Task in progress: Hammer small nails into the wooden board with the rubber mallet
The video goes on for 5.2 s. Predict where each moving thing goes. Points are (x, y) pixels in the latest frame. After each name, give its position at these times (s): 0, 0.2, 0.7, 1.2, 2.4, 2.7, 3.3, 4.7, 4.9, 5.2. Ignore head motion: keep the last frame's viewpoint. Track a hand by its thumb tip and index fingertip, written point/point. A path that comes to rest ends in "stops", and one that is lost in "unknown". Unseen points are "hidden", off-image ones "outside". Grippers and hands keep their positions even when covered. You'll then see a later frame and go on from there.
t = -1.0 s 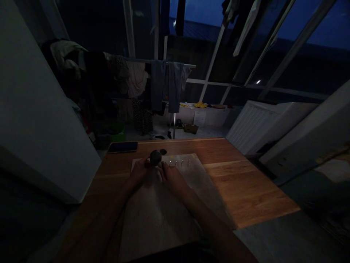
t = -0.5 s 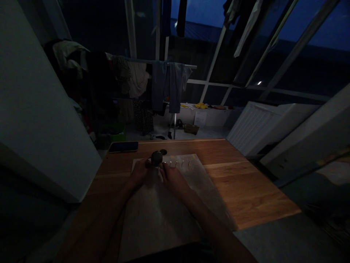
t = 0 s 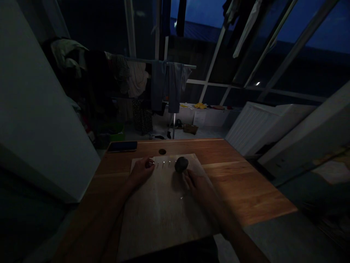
rubber mallet with white handle: (182, 167) (188, 173) (187, 173) (188, 173) (188, 173) (188, 172) (172, 164) (191, 170) (196, 178) (212, 171)
small silver nail: (183, 197) (183, 197) hidden hidden (147, 165) stops
left hand: (153, 165)/(154, 159) (156, 165)/(157, 161) (182, 200)/(184, 202) unknown
right hand: (186, 176)/(180, 174) (192, 182)/(187, 178) (192, 182)/(187, 179) (192, 182)/(187, 179) (192, 182)/(187, 180) (192, 181)/(187, 179) (175, 175)/(172, 172) (190, 172)/(185, 184) (192, 182)/(186, 187) (198, 200)/(195, 192)

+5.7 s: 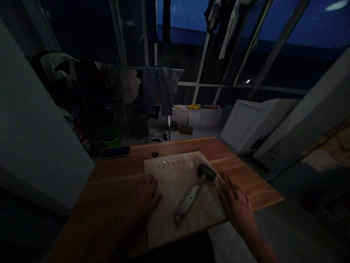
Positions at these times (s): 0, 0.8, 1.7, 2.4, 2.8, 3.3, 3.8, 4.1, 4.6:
square wooden board: (180, 188) (214, 177) (182, 185) (182, 181) (180, 187) (180, 187) (180, 187) (180, 187) (179, 178)
bunch of small nails: hidden hidden hidden hidden hidden hidden (173, 160) (175, 160) (174, 167)
left hand: (160, 193)/(159, 185) (198, 186)/(196, 177) (160, 190)/(159, 183) (161, 158)/(158, 156) (159, 152)/(158, 154) (164, 157)/(164, 155) (168, 159)/(172, 160) (171, 159)/(174, 159) (168, 165)/(171, 161)
right hand: (222, 195)/(222, 186) (256, 180)/(256, 179) (225, 198)/(225, 188) (207, 149)/(205, 150) (194, 141)/(191, 146) (186, 150)/(185, 149) (182, 158)/(177, 157) (180, 158)/(176, 161) (181, 163)/(176, 164)

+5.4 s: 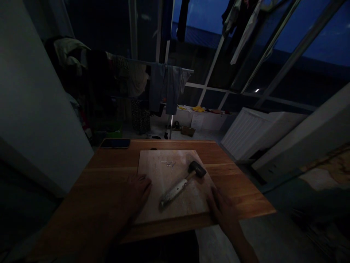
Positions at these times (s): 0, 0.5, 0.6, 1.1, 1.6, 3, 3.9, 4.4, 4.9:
rubber mallet with white handle: (196, 171) (196, 171) (196, 171) (177, 177) (187, 174) (188, 174) (189, 175) (189, 175) (186, 167)
square wooden board: (171, 180) (143, 185) (149, 187) stops
bunch of small nails: (168, 164) (168, 164) (168, 164) (171, 171) (173, 180) (168, 187) stops
left hand: (149, 184)/(151, 185) (132, 177)/(132, 167) (140, 176)/(139, 165) (166, 184)/(170, 173) (173, 185)/(177, 177) (175, 164)/(177, 164) stops
right hand: (209, 197)/(210, 188) (184, 198)/(180, 187) (169, 195)/(164, 185) (172, 198)/(166, 193) (192, 198)/(189, 181) (187, 189)/(187, 180) (187, 183)/(184, 183) (187, 181)/(185, 181) unknown

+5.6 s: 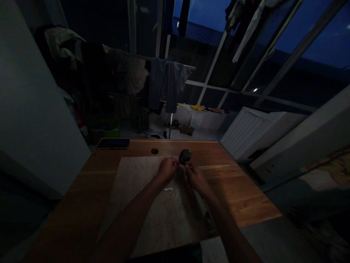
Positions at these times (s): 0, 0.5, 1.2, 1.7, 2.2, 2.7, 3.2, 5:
rubber mallet with white handle: (185, 159) (184, 160) (186, 157) (184, 161) (190, 169) (190, 170) hidden (177, 158)
left hand: (177, 165)/(179, 166) (176, 165)/(180, 165) (177, 165)/(180, 165) (176, 165)/(179, 166) (177, 166)/(178, 166) (175, 191)/(176, 187) (172, 165)/(176, 161) (170, 165)/(173, 159)
right hand: (184, 164)/(183, 168) (184, 164)/(183, 169) (186, 164)/(183, 167) (184, 166)/(182, 169) (189, 175)/(187, 178) (189, 175)/(186, 178) unknown

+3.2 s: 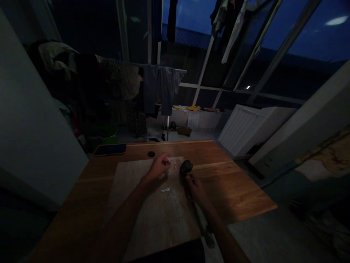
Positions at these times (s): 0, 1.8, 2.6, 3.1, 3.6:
rubber mallet with white handle: hidden (174, 159) (177, 165) (181, 171) (181, 171)
left hand: (169, 167)/(172, 162) (167, 167)/(170, 161) (168, 166)/(170, 160) (167, 168)/(168, 164) (176, 199)/(175, 201)

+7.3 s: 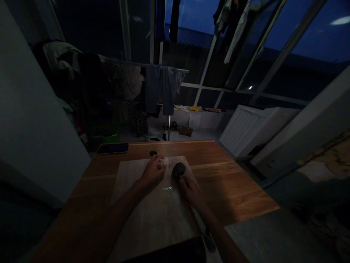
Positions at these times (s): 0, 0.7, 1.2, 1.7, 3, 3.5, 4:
rubber mallet with white handle: (179, 172) (179, 172) (179, 172) (179, 172) (162, 160) (168, 158) (179, 171)
small silver nail: hidden (169, 184) (157, 168) stops
left hand: (165, 166)/(166, 160) (165, 188)/(167, 190) (155, 168)/(156, 170) (157, 166)/(160, 166) (158, 166)/(159, 157) (158, 166)/(159, 157) (169, 194)/(171, 196)
right hand: (179, 178)/(177, 180) (179, 179)/(177, 180) (179, 179)/(177, 181) (179, 178)/(177, 181) (161, 165)/(160, 169) (168, 165)/(167, 169) (180, 178)/(178, 180)

